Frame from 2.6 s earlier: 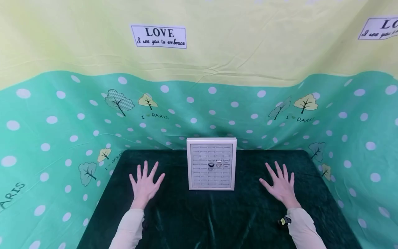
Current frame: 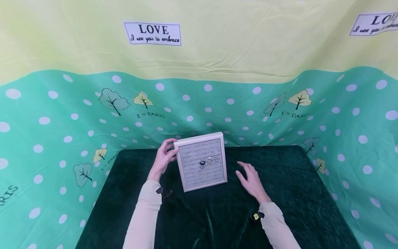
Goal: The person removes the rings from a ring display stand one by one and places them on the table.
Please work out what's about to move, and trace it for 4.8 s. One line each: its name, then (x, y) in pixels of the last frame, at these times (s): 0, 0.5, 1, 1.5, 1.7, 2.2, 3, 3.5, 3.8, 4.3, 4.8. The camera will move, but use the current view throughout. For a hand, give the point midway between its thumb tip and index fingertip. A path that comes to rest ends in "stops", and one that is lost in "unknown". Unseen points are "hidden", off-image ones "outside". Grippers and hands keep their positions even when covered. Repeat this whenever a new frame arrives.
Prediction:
white-framed ring display stand: (201, 163) (202, 163) (201, 162) (187, 159) (183, 161) (183, 168) stops
thin silver ring: (216, 156) (217, 157) (217, 156) (202, 152) (198, 154) (197, 159) (198, 161) (201, 163) (211, 167) (223, 168) (234, 170)
thin silver ring: (217, 160) (217, 160) (217, 160) (203, 157) (198, 158) (198, 163) stops
wide silver ring: (210, 158) (210, 158) (209, 157) (195, 154) (191, 156) (191, 162) stops
small silver ring: (202, 159) (202, 159) (202, 158) (188, 155) (184, 158) (184, 164) stops
left hand: (174, 145) (173, 145) (174, 144) (159, 140) (154, 145) (152, 152) (158, 151) stops
right hand: (236, 167) (219, 157) (216, 157) (202, 153) (198, 155) (197, 160) (197, 162) (200, 164) (209, 167) (222, 170) (233, 172)

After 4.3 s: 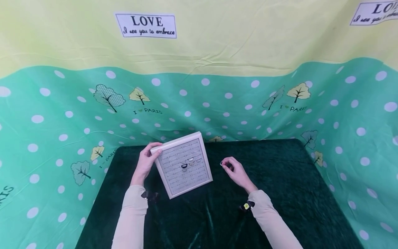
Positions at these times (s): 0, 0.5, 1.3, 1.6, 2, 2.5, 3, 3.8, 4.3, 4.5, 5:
thin silver ring: (221, 164) (233, 166) (245, 168) stops
right hand: (221, 166) (232, 168) (244, 170) (246, 170) (246, 171) (248, 170) (248, 168) (243, 169) (229, 168) (223, 168) (211, 166)

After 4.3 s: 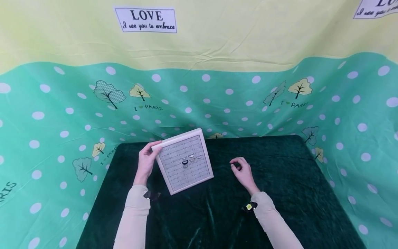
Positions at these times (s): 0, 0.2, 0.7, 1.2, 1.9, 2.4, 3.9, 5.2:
thin silver ring: (200, 157) (200, 157) (200, 157) (200, 158) (199, 158) (199, 158) (234, 163) (254, 165)
right hand: (229, 165) (224, 164) (212, 163) (200, 160) (197, 160) (198, 160) (233, 165) (253, 167)

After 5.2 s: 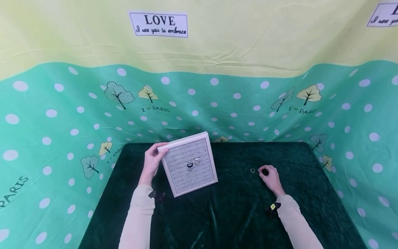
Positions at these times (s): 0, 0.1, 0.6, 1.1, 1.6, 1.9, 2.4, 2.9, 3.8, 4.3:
right hand: (259, 172) (259, 173) (260, 171) (247, 162) (226, 160) (215, 159) (198, 160) (194, 161) (196, 163) (197, 165)

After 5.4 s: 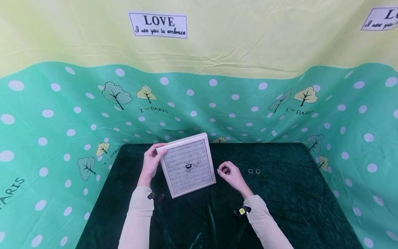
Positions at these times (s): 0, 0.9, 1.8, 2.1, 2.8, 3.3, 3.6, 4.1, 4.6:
wide silver ring: (218, 170) (238, 171) (257, 171) (261, 171) (265, 171) stops
right hand: (217, 172) (237, 173) (257, 173) (261, 173) (264, 174) (264, 173) (266, 172) (262, 169) (247, 171)

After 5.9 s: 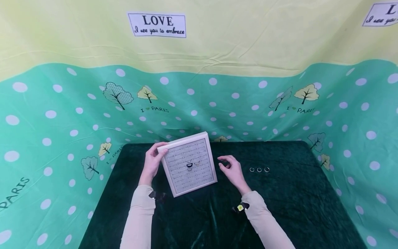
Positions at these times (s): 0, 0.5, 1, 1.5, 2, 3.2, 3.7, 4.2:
small silver ring: (189, 161) (189, 162) (189, 161) (188, 162) (188, 162) (193, 163) (204, 162) (212, 162)
right hand: (217, 162) (206, 161) (195, 161) (187, 163) (185, 164) (191, 166) (202, 164) (211, 164)

